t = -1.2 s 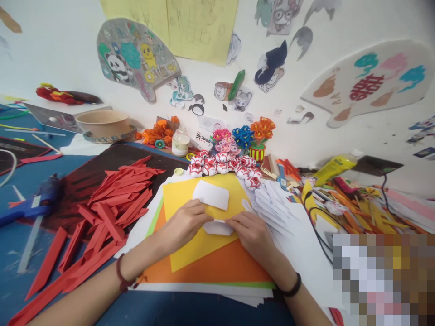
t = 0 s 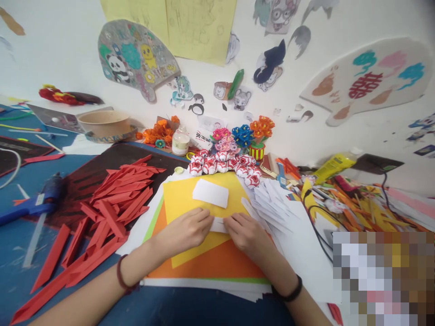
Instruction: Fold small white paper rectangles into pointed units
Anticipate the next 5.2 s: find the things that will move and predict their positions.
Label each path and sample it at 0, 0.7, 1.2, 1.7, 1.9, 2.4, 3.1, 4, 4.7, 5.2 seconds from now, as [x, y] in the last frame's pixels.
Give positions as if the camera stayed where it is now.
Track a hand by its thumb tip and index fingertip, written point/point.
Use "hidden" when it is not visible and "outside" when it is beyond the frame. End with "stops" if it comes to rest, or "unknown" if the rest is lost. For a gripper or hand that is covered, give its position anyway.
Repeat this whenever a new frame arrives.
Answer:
left hand: [208, 227]/[207, 228] [208, 226]/[209, 227] [206, 225]/[206, 226] [207, 226]/[205, 228] [208, 227]/[206, 228] [201, 217]/[213, 217] [205, 222]/[215, 218] [206, 221]/[218, 217] [204, 220]/[218, 216] [203, 220]/[214, 216]
right hand: [226, 224]/[229, 234] [230, 218]/[227, 222] [230, 219]/[227, 223] [229, 221]/[229, 227] [230, 221]/[229, 227] [232, 219]/[230, 223] [234, 220]/[226, 219] [238, 224]/[227, 219] stops

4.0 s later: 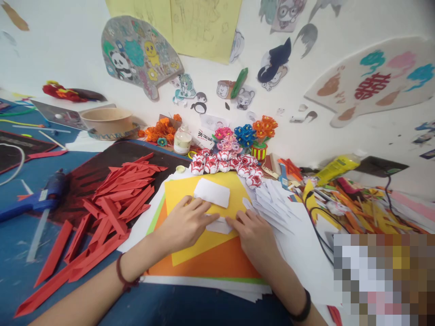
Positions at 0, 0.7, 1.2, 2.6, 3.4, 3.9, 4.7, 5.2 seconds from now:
white paper folded into a narrow pointed unit: [220, 225] [219, 224] [220, 225] [219, 240] [220, 243] [220, 237] [221, 234] [221, 232]
left hand: [207, 220]/[219, 217] [204, 220]/[219, 216] [204, 219]/[215, 216] [219, 224]/[211, 230] [221, 231]/[211, 237] [217, 225]/[208, 230] [211, 223]/[207, 227] [210, 221]/[207, 228]
right hand: [239, 224]/[227, 219] [239, 224]/[227, 219] [240, 224]/[230, 220] [223, 230]/[228, 241] [225, 234]/[230, 243] [231, 226]/[232, 234] [234, 226]/[235, 231] [235, 225]/[236, 229]

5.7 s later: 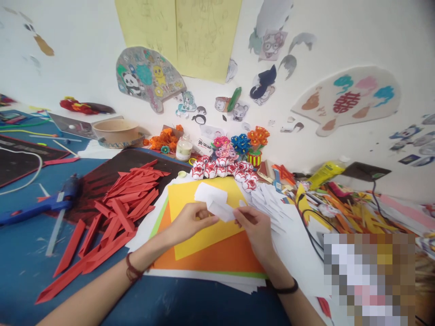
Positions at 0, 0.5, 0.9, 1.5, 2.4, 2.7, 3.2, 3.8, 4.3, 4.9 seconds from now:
white paper folded into a narrow pointed unit: [221, 211] [215, 223] [218, 218] [216, 223] [216, 226] stops
left hand: [220, 217]/[215, 221] [216, 213]/[207, 225] [210, 219]/[207, 220] [208, 217]/[206, 220] [208, 217]/[212, 220] [210, 220]/[216, 222] [211, 220]/[212, 223] [212, 223]/[211, 223] stops
right hand: [235, 211]/[234, 213] [225, 217]/[221, 212] [231, 215]/[231, 218] [228, 225]/[228, 225] [228, 222]/[224, 226] [228, 222]/[225, 230] [228, 223]/[227, 233] [224, 225]/[222, 221] [223, 225]/[221, 226] [225, 225]/[222, 230]

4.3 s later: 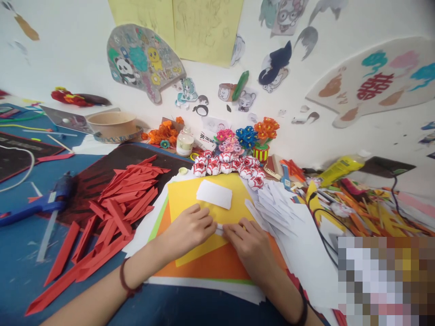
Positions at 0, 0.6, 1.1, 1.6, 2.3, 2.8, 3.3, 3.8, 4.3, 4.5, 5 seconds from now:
white paper folded into a narrow pointed unit: [220, 230] [219, 231] [219, 230] [219, 231] [220, 231] [222, 233] [222, 234] [221, 234] [222, 235] [222, 236] [227, 238]
left hand: [216, 229]/[210, 229] [215, 227]/[213, 227] [210, 229]/[210, 226] [210, 229]/[209, 227] [219, 226]/[215, 225] [220, 228]/[217, 230] [215, 226]/[209, 230] [212, 235]/[206, 239] [213, 233]/[208, 236] [215, 230]/[210, 233] [224, 236]/[217, 239]
right hand: [228, 229]/[225, 230] [229, 229]/[227, 234] [233, 230]/[227, 233] [234, 231]/[228, 232] [231, 234]/[226, 234] [229, 230]/[231, 234] [232, 230]/[230, 237] [237, 239]/[229, 235] [230, 240]/[229, 238] [233, 237]/[231, 241] [232, 235]/[231, 244]

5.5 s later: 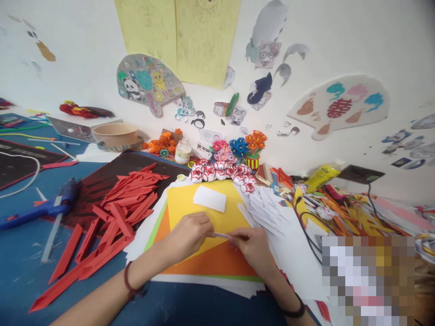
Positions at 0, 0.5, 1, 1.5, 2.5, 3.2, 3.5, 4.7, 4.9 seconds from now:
white paper folded into a narrow pointed unit: [221, 235] [221, 230] [222, 227] [226, 227] [246, 221] hidden hidden hidden hidden
small white paper rectangle: [209, 199] [209, 199] [209, 199] [209, 199] [211, 198] [211, 198] [213, 198] [217, 213] [217, 214]
left hand: [209, 228]/[210, 236] [212, 227]/[210, 234] [210, 223]/[210, 228] [213, 223]/[214, 225] [201, 205]/[200, 208] [201, 205]/[198, 207] [205, 202]/[202, 205] [206, 220]/[217, 211] [211, 223]/[220, 214]
right hand: [229, 235]/[225, 242] [233, 230]/[229, 229] [236, 230]/[237, 233] [237, 226]/[238, 229] [243, 217]/[235, 213] [231, 207]/[225, 203] [229, 204]/[227, 200] [223, 210]/[218, 219] [224, 210]/[220, 220]

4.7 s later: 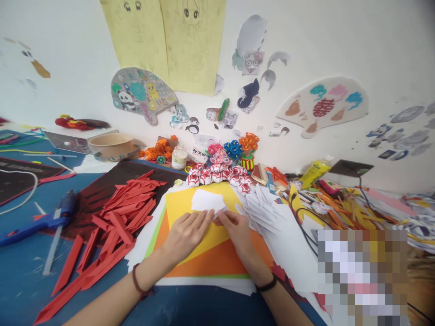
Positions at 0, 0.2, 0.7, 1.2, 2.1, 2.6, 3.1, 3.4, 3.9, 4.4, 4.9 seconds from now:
small white paper rectangle: [214, 215] [214, 216] [209, 224] [207, 228] [205, 233] [202, 239] [204, 239] [208, 235] [209, 233] [214, 228] [220, 224]
left hand: [203, 222]/[214, 213] [209, 225]/[217, 216] [215, 217]/[214, 217] [215, 219]/[211, 219] [212, 214]/[209, 220] [212, 215]/[209, 222] [211, 215]/[209, 224] [214, 218]/[210, 229] [215, 218]/[211, 231] [217, 222]/[212, 235] [218, 227]/[212, 239]
right hand: [220, 211]/[215, 221] [221, 211]/[217, 222] [216, 217]/[212, 222] [217, 216]/[215, 222] [212, 222]/[213, 230] [209, 226]/[211, 234] [212, 223]/[214, 235] [216, 219]/[218, 231] [218, 217]/[219, 227] [222, 215]/[223, 225] [227, 211]/[227, 219]

